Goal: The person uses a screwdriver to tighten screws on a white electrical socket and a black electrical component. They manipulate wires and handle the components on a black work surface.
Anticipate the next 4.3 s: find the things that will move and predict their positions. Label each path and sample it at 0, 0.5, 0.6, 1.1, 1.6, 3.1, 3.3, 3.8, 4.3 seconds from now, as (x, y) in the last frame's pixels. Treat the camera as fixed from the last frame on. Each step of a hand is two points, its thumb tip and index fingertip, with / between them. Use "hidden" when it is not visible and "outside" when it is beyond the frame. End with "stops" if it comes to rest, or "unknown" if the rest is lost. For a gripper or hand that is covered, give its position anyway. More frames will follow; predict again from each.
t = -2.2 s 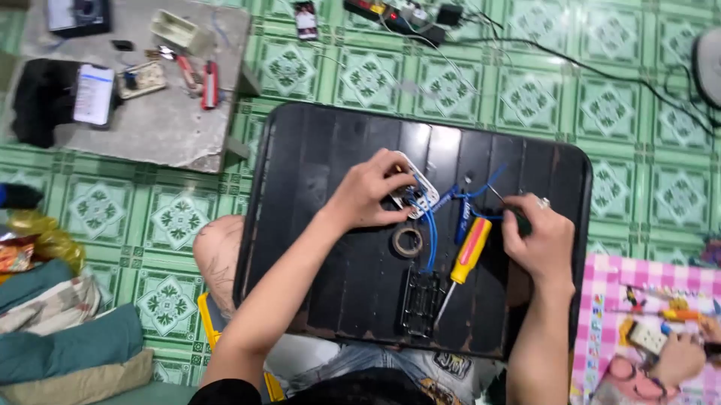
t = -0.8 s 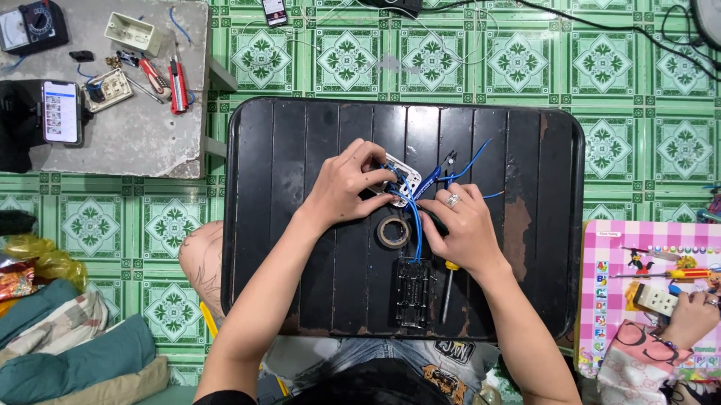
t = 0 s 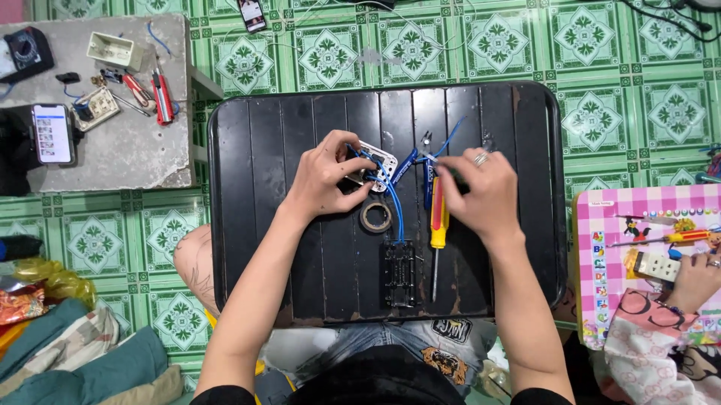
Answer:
yellow and red screwdriver: (437, 225) (437, 225) (437, 225) (437, 225) (437, 225) (437, 225) (437, 225) (442, 232) (370, 148)
white rectangular socket cover: hidden hidden hidden hidden (200, 149) (345, 178) (344, 175) (341, 177) (337, 177)
black socket base: (399, 273) (399, 273) (399, 273) (339, 249) (106, 156) hidden hidden hidden hidden
white square socket with blue wires: (374, 166) (368, 164) (357, 160) (357, 160) (325, 185) (474, 173) (474, 175) (468, 168) (468, 168)
left hand: (371, 181)/(370, 169) (360, 186)/(370, 176) (368, 220)/(383, 213) (391, 254)/(439, 268) (297, 207)/(152, 97) (345, 200)/(353, 163) (346, 195)/(354, 156) (346, 190)/(350, 159) (352, 183)/(346, 162)
right hand: (441, 166)/(441, 166) (466, 167)/(473, 167) (466, 160)/(473, 158) (466, 155)/(468, 160) (420, 193)/(436, 172) (458, 194)/(467, 147) (468, 191)/(489, 184) (442, 245)/(462, 173) (378, 164)/(397, 135)

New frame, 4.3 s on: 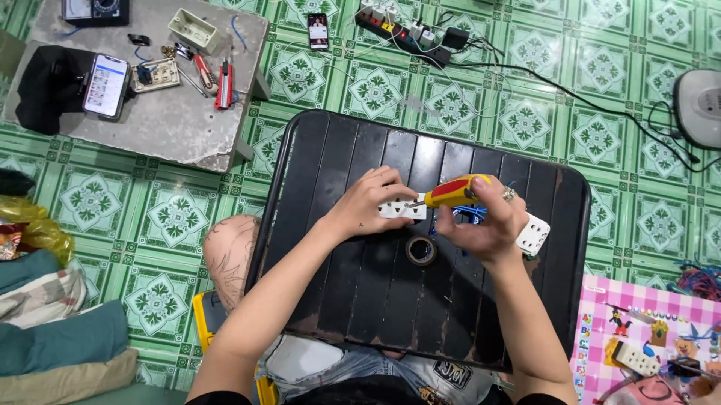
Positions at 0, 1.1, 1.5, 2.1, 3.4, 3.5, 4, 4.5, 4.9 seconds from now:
yellow and red screwdriver: (451, 194) (440, 187) (428, 181) (438, 176) (444, 178) (446, 179) (449, 181) (440, 182) (439, 185)
left hand: (415, 218)/(414, 198) (411, 216)/(416, 190) (409, 218)/(406, 197) (410, 221)/(408, 197) (412, 221)/(409, 195) (413, 221)/(410, 194) (414, 220)/(413, 192) (417, 207)/(412, 200) (418, 203)/(407, 204)
right hand: (448, 209)/(483, 190) (437, 197)/(468, 158) (406, 198)/(419, 162) (422, 198)/(422, 180) (424, 205)/(434, 161) (424, 197)/(431, 162) (425, 201)/(435, 166) (423, 204)/(429, 170) (423, 206)/(430, 169)

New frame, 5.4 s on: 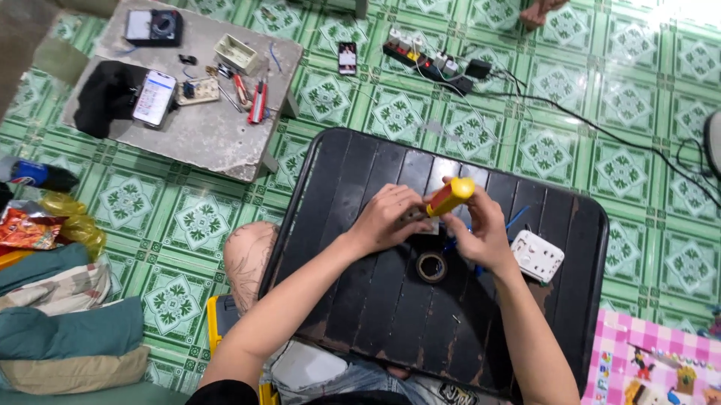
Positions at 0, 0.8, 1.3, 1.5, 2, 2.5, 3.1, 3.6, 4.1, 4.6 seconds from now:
left hand: (432, 222)/(421, 213) (433, 219)/(416, 216) (431, 214)/(425, 214) (431, 217)/(419, 213) (433, 218)/(424, 217) (428, 249)/(427, 208) (424, 233)/(416, 210) stops
right hand: (441, 212)/(446, 185) (433, 220)/(437, 186) (425, 220)/(434, 192) (434, 214)/(442, 177) (421, 229)/(436, 192) (428, 218)/(432, 198) (428, 212)/(433, 194) (428, 212)/(430, 199) (426, 215)/(432, 212) (424, 213)/(426, 206)

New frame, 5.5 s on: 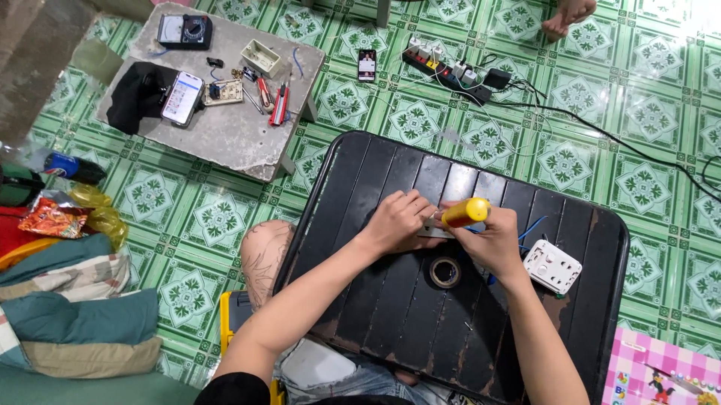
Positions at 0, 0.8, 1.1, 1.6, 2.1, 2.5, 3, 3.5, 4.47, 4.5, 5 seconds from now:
yellow and red screwdriver: (462, 214) (462, 207) (472, 203) (505, 208) (541, 256) (597, 290) (598, 287) (595, 283) (592, 287) (592, 288) (601, 298)
white rectangular socket cover: (434, 230) (436, 231) (437, 227) (445, 225) (452, 277) stops
left hand: (444, 237)/(433, 212) (445, 239)/(435, 212) (445, 237)/(435, 209) (454, 232)/(452, 206) (451, 279)/(457, 257) (453, 287)/(446, 270) (450, 271)/(464, 261) (450, 270)/(468, 261) (444, 274)/(463, 263) stops
right hand: (440, 222)/(445, 216) (446, 221)/(448, 209) (452, 219)/(449, 205) (463, 218)/(473, 198) (485, 266)/(499, 243) (526, 267)/(554, 261) (529, 269)/(553, 260) (524, 272)/(550, 260) (521, 276)/(546, 263) (519, 276)/(546, 265) (529, 279)/(554, 270)

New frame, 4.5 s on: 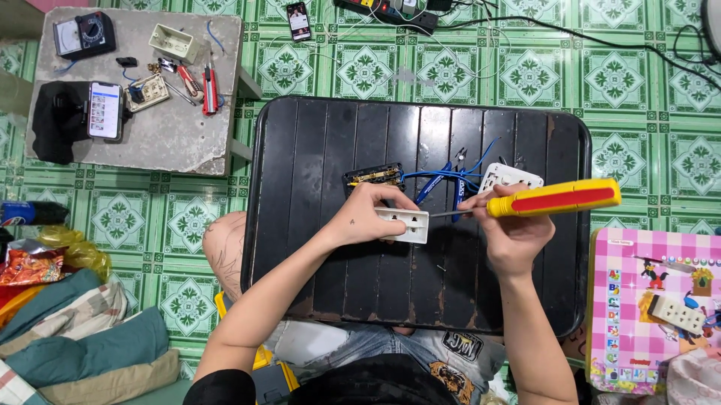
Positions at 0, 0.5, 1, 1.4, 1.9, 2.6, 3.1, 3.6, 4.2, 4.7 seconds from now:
yellow and red screwdriver: (542, 199) (553, 207) (508, 184) (483, 186) (483, 183) (501, 185) (495, 173) (487, 165) (478, 168) (475, 167)
white rectangular socket cover: (402, 225) (402, 224) (393, 213) (400, 216) (405, 219) (423, 218) stops
left hand: (400, 223)/(416, 208) (401, 224)/(418, 209) (396, 206)/(416, 191) (401, 207)/(419, 196) (408, 210)/(421, 199) (435, 241)/(414, 188) (431, 228)/(427, 208) (422, 237)/(417, 214) (426, 231)/(427, 217) (426, 229)/(427, 213)
right hand: (471, 206)/(493, 187) (481, 207)/(502, 191) (456, 208)/(469, 204) (419, 225)/(451, 211) (417, 226)/(451, 209) (429, 224)/(466, 209) (436, 211)/(466, 201) (451, 205)/(464, 195) (439, 211)/(458, 199) (437, 213)/(458, 201)

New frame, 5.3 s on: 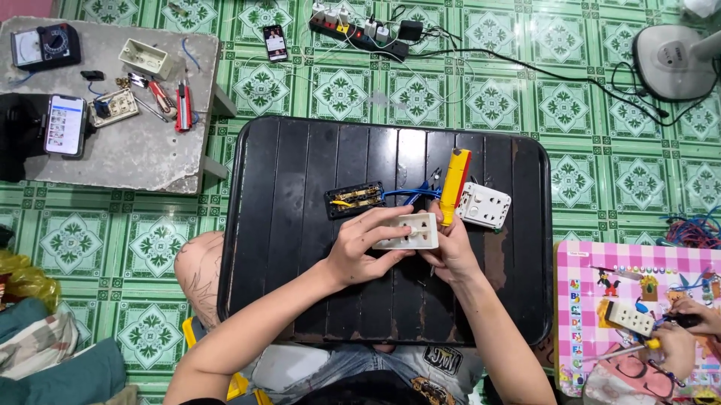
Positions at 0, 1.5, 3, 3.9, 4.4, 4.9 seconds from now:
yellow and red screwdriver: (453, 188) (470, 191) (478, 203) (485, 213) (396, 230) (448, 214)
white rectangular socket cover: (406, 232) (404, 228) (400, 225) (394, 218) (342, 167) (338, 174)
left hand: (413, 245)/(415, 230) (415, 243)/(408, 221) (412, 238)/(407, 218) (404, 227)/(400, 208) (350, 177)/(338, 150) (338, 190)/(334, 150)
right hand: (419, 228)/(438, 221) (419, 224)/(445, 220) (413, 226)/(445, 230) (416, 223)/(451, 231) (388, 244)/(403, 244) (418, 232)/(431, 236)

